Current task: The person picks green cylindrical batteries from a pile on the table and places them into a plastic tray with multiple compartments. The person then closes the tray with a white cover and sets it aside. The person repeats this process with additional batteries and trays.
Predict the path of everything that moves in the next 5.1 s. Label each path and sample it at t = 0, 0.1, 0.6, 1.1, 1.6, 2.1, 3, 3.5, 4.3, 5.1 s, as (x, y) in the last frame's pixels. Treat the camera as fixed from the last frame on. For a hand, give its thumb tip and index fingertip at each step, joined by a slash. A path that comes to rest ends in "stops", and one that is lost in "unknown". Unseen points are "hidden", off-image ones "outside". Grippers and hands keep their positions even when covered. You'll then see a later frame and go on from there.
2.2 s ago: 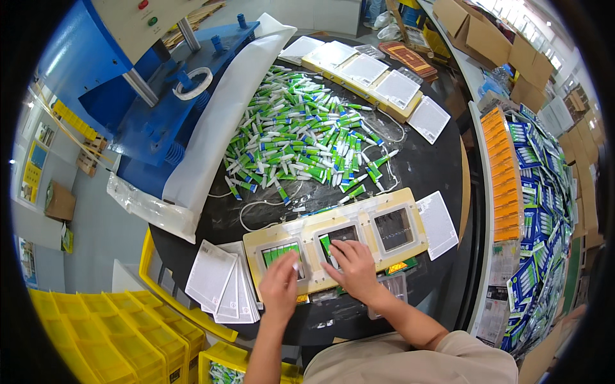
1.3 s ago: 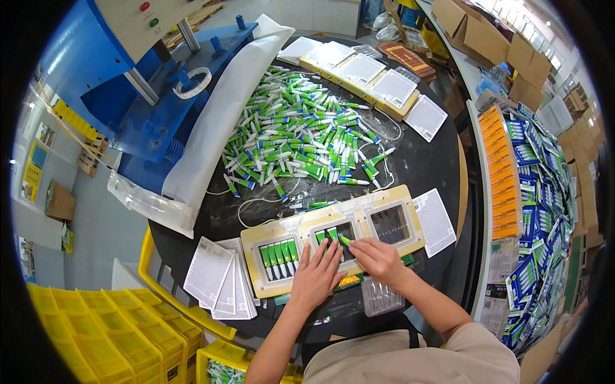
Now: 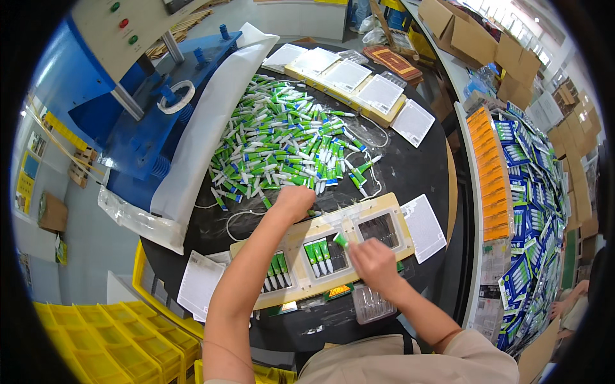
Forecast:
green and white tube: (342, 242) (338, 249) (333, 250) stops
green and white tube: (314, 213) (314, 213) (318, 212) (323, 210) (338, 244) stops
green and white tube: (357, 183) (357, 183) (357, 183) (357, 183) (357, 183) (354, 182) (365, 235) stops
green and white tube: hidden hidden hidden hidden hidden hidden (305, 179) (339, 245) (372, 232) (374, 237)
green and white tube: (357, 173) (357, 173) (357, 173) (357, 173) (357, 173) (357, 173) (357, 173) (347, 164) (377, 229) (379, 234)
left hand: (302, 214)/(303, 207) (300, 210)/(301, 204) (257, 230)/(255, 225) (321, 283)/(315, 271) (335, 283)/(325, 258) (338, 271)/(328, 242) (308, 189)/(305, 186) (326, 240)/(328, 235) (375, 260)/(366, 243) (362, 273)/(353, 251)
right hand: (351, 250)/(352, 241) (344, 259)/(345, 250) (310, 212)/(311, 208) (323, 213)/(321, 205) (339, 257)/(341, 249) (355, 190)/(363, 187) (369, 259)/(367, 243) (350, 170)/(355, 167) (383, 249)/(377, 239) (374, 167)/(368, 161)

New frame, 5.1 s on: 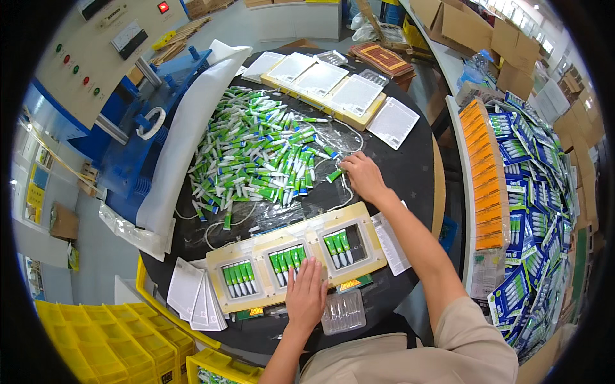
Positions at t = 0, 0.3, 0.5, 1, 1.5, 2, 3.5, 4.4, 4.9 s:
green and white tube: (336, 174) (363, 193) (357, 241) (353, 244) stops
green and white tube: hidden hidden hidden (319, 163) (353, 180) (358, 235) (362, 241) stops
white printed backing card: (184, 287) (184, 287) (184, 287) (184, 287) (184, 287) (184, 287) (244, 280) (240, 285) (240, 285)
white printed backing card: (391, 243) (391, 243) (391, 243) (391, 243) (391, 243) (391, 243) (297, 267) stops
white printed backing card: hidden hidden hidden hidden hidden hidden (192, 289) (208, 289) (198, 303)
left hand: (332, 283)/(321, 261) (325, 289)/(312, 262) (325, 289)/(311, 262) (355, 295)/(349, 273) (308, 315)/(303, 304) (255, 317)/(251, 309) (258, 313)/(259, 295) (287, 319)/(274, 299) (281, 316)/(268, 297)
right hand: (350, 174)/(343, 167) (371, 204)/(368, 195) (364, 253)/(362, 244) (317, 167)/(327, 170) (354, 183)/(353, 184) (353, 246)/(355, 235) (318, 298)/(305, 283) (211, 319)/(207, 291) (213, 325)/(206, 311)

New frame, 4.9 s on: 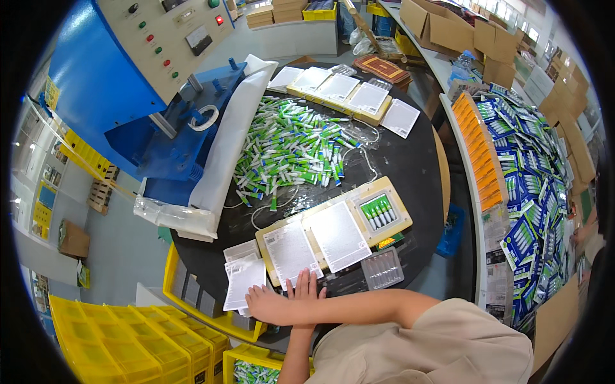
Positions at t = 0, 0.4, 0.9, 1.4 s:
white printed backing card: (244, 284) (386, 205) (378, 220) (377, 216)
left hand: (324, 290)/(312, 272) (358, 269)/(356, 246) (352, 268)/(354, 245) (352, 256)/(348, 232)
right hand: (258, 307)/(251, 293) (409, 227)/(402, 214) (396, 250)/(387, 238) (387, 244)/(380, 224)

